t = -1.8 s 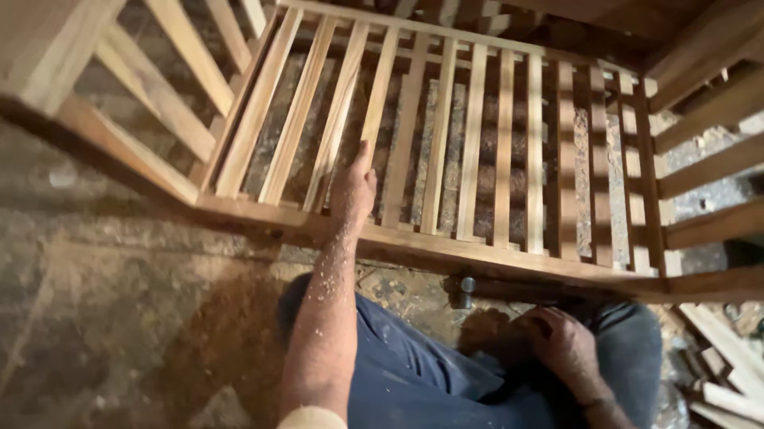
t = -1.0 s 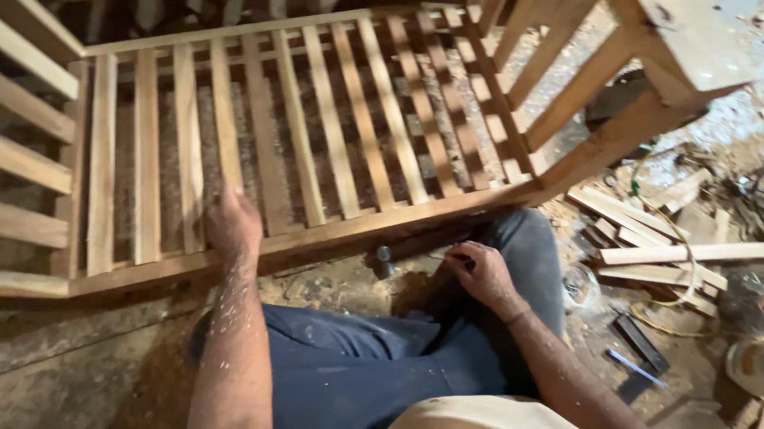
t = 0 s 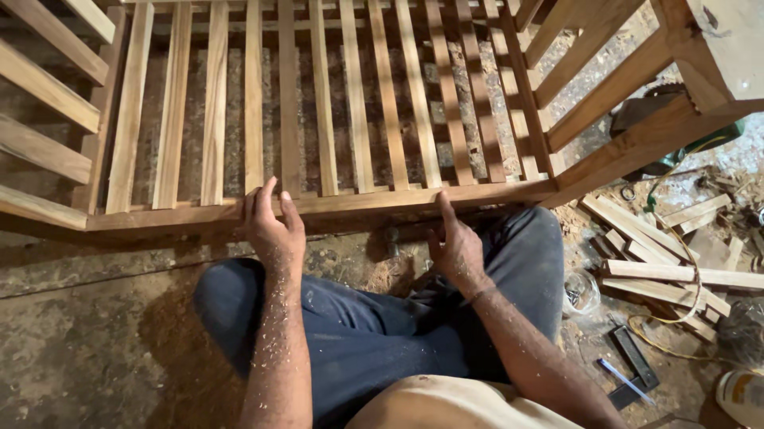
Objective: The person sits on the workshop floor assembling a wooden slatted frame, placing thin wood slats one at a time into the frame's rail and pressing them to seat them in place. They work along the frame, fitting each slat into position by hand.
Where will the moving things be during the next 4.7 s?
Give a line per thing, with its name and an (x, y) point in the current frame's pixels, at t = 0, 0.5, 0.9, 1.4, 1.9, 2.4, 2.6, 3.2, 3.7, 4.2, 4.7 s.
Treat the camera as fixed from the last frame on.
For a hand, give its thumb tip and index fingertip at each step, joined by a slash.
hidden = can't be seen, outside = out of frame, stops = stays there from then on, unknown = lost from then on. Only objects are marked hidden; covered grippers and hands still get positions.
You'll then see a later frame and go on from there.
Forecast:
left hand: (283, 193)/(273, 178) (291, 194)/(281, 179) (301, 197)/(293, 182) (333, 201)/(331, 187) (328, 202)/(325, 186) (326, 201)/(324, 187) (325, 202)/(322, 188) (327, 201)/(327, 191) stops
right hand: (430, 235)/(445, 191) (402, 227)/(408, 185) (397, 236)/(397, 193) (410, 235)/(419, 189) (393, 197)/(405, 170) (381, 176)/(398, 161) (383, 169)/(400, 152) (385, 165)/(394, 135) stops

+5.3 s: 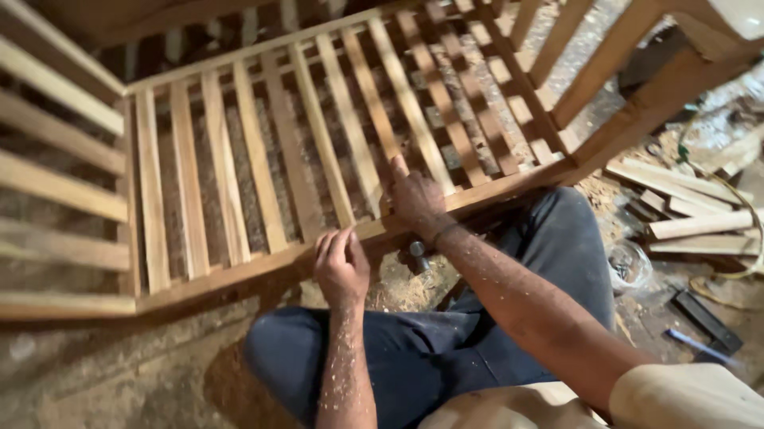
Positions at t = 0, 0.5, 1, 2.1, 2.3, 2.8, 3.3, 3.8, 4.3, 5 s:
left hand: (351, 234)/(349, 226) (353, 239)/(352, 231) (354, 236)/(352, 228) (356, 232)/(355, 224) (357, 236)/(356, 228) (356, 239)/(355, 230) (355, 239)/(354, 232) (355, 241)/(354, 234) (372, 241)/(370, 233) (354, 237)/(352, 228)
right hand: (392, 194)/(399, 156) (397, 191)/(400, 156) (395, 188)/(398, 156) (397, 191)/(397, 159) (394, 198)/(399, 159) (396, 192)/(398, 157) (399, 193)/(398, 158) (408, 244)/(404, 223) (443, 247)/(439, 220) (363, 197)/(365, 161)

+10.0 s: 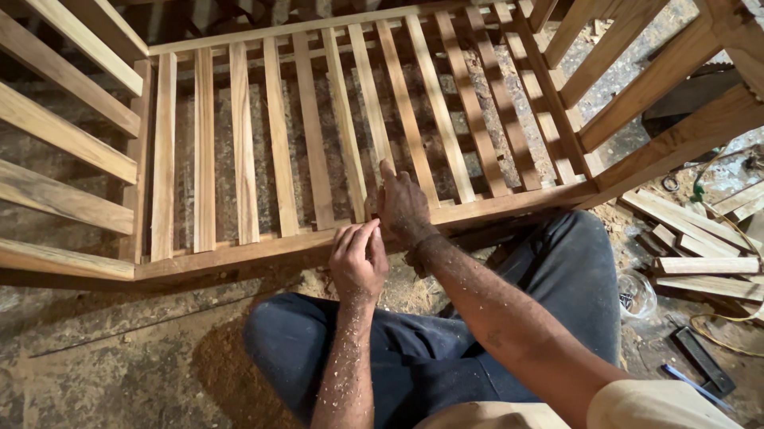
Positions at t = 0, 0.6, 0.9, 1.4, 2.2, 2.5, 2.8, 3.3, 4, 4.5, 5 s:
left hand: (375, 228)/(375, 219) (377, 231)/(377, 223) (366, 233)/(366, 224) (376, 224)/(375, 216) (349, 223)/(346, 215) (390, 227)/(381, 219) (393, 223)/(381, 216) (392, 228)/(386, 214) (416, 242)/(405, 210) (414, 246)/(397, 208) (413, 253)/(397, 211)
right hand: (380, 191)/(384, 160) (372, 200)/(386, 174) (421, 269)/(424, 266) (460, 318)/(460, 312) (463, 315)/(463, 311) (462, 301)/(461, 298) (460, 296)/(462, 293) (419, 253)/(416, 224) (482, 250)/(511, 204) (514, 241)/(546, 195) (506, 235)/(557, 197)

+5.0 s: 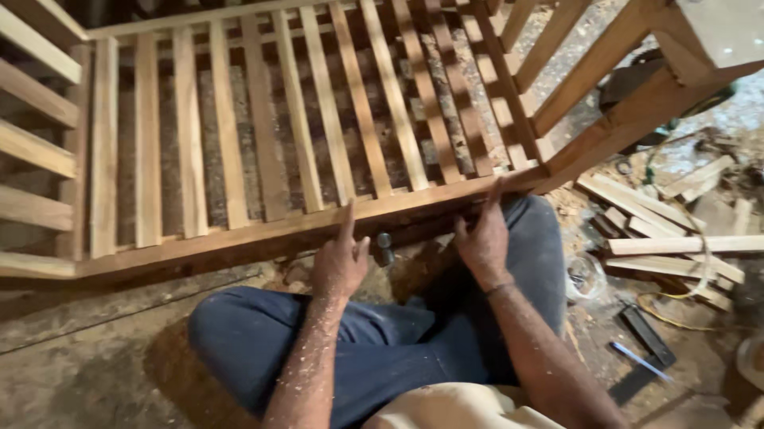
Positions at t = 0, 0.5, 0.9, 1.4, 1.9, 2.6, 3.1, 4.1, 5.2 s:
left hand: (366, 242)/(347, 200) (375, 240)/(363, 200) (371, 242)/(361, 204) (370, 243)/(361, 203) (365, 244)/(354, 204) (373, 247)/(353, 203) (378, 249)/(351, 202) (351, 233)/(345, 218) (320, 178)/(298, 141)
right hand: (459, 221)/(507, 182) (444, 175)/(460, 183) (441, 178)/(460, 183) (440, 178)/(460, 183) (500, 210)/(517, 180) (502, 196)/(513, 183) (511, 192)/(528, 188) (522, 219)/(526, 217) (501, 216)/(504, 213)

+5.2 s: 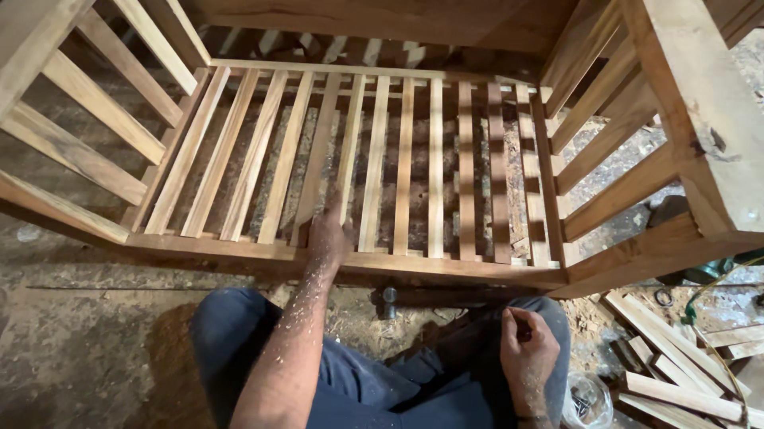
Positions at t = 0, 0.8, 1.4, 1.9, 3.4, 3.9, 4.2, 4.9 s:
left hand: (348, 222)/(338, 186) (347, 218)/(338, 184) (354, 226)/(334, 191) (351, 226)/(335, 192) (338, 227)/(336, 199) (339, 229)/(336, 200) (340, 227)/(335, 198) (337, 236)/(334, 211)
right hand: (509, 311)/(513, 310) (507, 311)/(513, 311) (508, 312)/(513, 312) (411, 290)/(413, 282) (360, 234)/(368, 207) (366, 231)/(367, 205) (366, 233)/(365, 213) (351, 240)/(363, 224)

